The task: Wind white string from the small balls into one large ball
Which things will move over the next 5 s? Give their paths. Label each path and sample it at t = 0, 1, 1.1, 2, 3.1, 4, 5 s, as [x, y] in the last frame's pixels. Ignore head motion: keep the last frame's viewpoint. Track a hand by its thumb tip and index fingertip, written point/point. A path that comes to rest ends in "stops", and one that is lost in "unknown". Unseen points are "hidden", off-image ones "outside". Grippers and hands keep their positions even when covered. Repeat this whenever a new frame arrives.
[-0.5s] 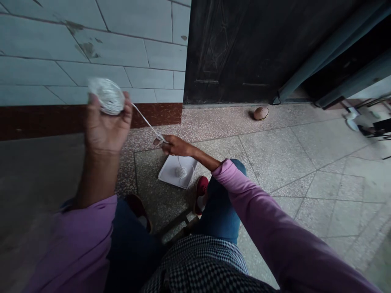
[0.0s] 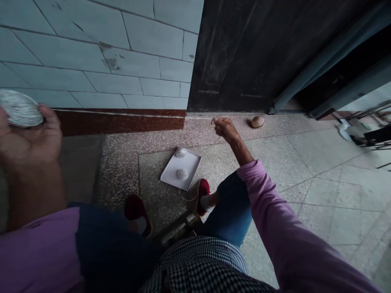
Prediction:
large white string ball: [139, 108] [155, 120] [159, 123] [161, 123] [159, 124] [160, 122] [162, 121]
right hand: [208, 116]/[213, 124] [155, 130]/[162, 141] [161, 126]/[168, 137] [161, 125]/[171, 136] [157, 133]/[171, 141] [161, 128]/[176, 135] [160, 130]/[172, 139]

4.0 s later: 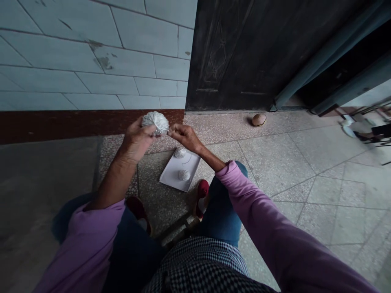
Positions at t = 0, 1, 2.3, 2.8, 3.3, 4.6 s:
large white string ball: [155, 124] [157, 123] [163, 130] [163, 130] [161, 130] [168, 139]
left hand: [160, 126]/[153, 120] [163, 129]/[149, 120] [173, 137]/[162, 126] [165, 134]/[160, 125] [170, 139]/[156, 126] [177, 144]/[169, 138]
right hand: [157, 130]/[172, 137] [156, 132]/[169, 140] [159, 125]/[172, 138] [161, 121]/[176, 136] [159, 133]/[172, 143] [156, 136]/[173, 138]

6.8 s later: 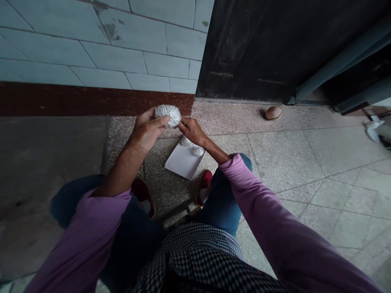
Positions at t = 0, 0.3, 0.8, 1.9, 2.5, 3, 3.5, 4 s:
large white string ball: [167, 116] [163, 113] [178, 129] [169, 121] [166, 118] [165, 115] [174, 127] [160, 111]
left hand: [173, 117]/[166, 112] [170, 116]/[160, 108] [184, 131]/[181, 124] [178, 122]/[172, 118] [170, 115]/[166, 110] [175, 119]/[164, 110] [174, 124]/[175, 118] [166, 114]/[154, 103]
right hand: [171, 119]/[176, 129] [166, 129]/[172, 138] [172, 109]/[189, 121] [164, 115]/[181, 129] [167, 108]/[183, 124] [162, 128]/[174, 137] [170, 106]/[187, 121] [167, 129]/[171, 137]

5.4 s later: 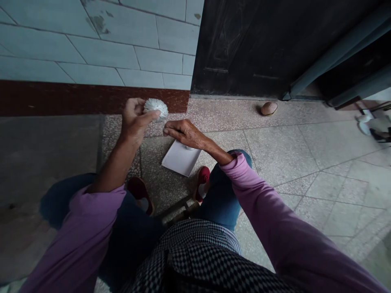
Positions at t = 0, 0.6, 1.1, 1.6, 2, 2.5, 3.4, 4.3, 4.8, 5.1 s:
large white string ball: [156, 110] [168, 120] [155, 110] [174, 128] [156, 109] [165, 118] [172, 120] [174, 130] [155, 108] [159, 114]
left hand: [163, 112]/[146, 103] [167, 121]/[165, 112] [163, 112]/[147, 103] [173, 129]/[172, 119] [157, 111]/[151, 102] [171, 126]/[164, 114] [171, 121]/[167, 115] [174, 138]/[174, 122] [161, 111]/[149, 103] [170, 123]/[154, 108]
right hand: [153, 130]/[169, 137] [161, 104]/[181, 119] [158, 129]/[169, 136] [167, 104]/[181, 118] [156, 121]/[168, 132] [163, 112]/[176, 125] [164, 101]/[180, 117] [162, 107]/[182, 119] [154, 118]/[168, 129] [155, 120]/[171, 131]

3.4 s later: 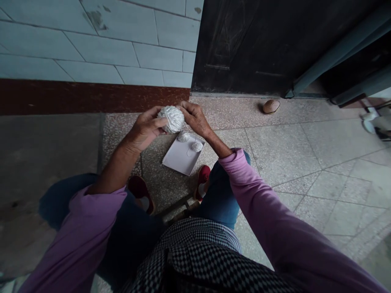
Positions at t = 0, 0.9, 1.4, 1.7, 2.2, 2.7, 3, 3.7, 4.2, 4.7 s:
large white string ball: [171, 119] [173, 130] [154, 107] [158, 113] [163, 118] [157, 110] [170, 125] [151, 108] [168, 123] [164, 120]
left hand: [171, 120]/[167, 114] [174, 137]/[174, 121] [160, 110]/[148, 101] [169, 122]/[153, 107] [164, 126]/[158, 111] [168, 117]/[147, 105] [173, 131]/[165, 118] [157, 112]/[147, 102] [173, 128]/[170, 117] [166, 127]/[161, 111]
right hand: [164, 100]/[180, 116] [162, 105]/[181, 118] [153, 117]/[168, 128] [154, 119]/[170, 130] [162, 105]/[177, 120] [155, 121]/[169, 133] [164, 104]/[181, 119] [156, 121]/[167, 129] [157, 109]/[182, 121] [161, 105]/[180, 117]

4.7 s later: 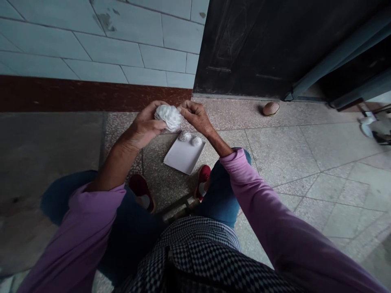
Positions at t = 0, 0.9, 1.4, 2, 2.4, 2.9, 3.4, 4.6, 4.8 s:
large white string ball: [168, 118] [173, 124] [157, 105] [175, 126] [174, 127] [158, 111] [173, 127] stops
left hand: [170, 124]/[165, 109] [180, 125]/[175, 120] [164, 107]/[153, 100] [176, 132]/[176, 119] [177, 125]/[173, 118] [166, 112]/[156, 104] [177, 122]/[174, 122] [179, 125]/[177, 125] [178, 127]/[175, 123]
right hand: [165, 103]/[183, 115] [167, 99]/[188, 115] [161, 113]/[172, 124] [170, 100]/[185, 115] [164, 103]/[183, 115] [154, 127]/[169, 136] [164, 99]/[185, 114] [164, 104]/[187, 115] [164, 105]/[185, 116]

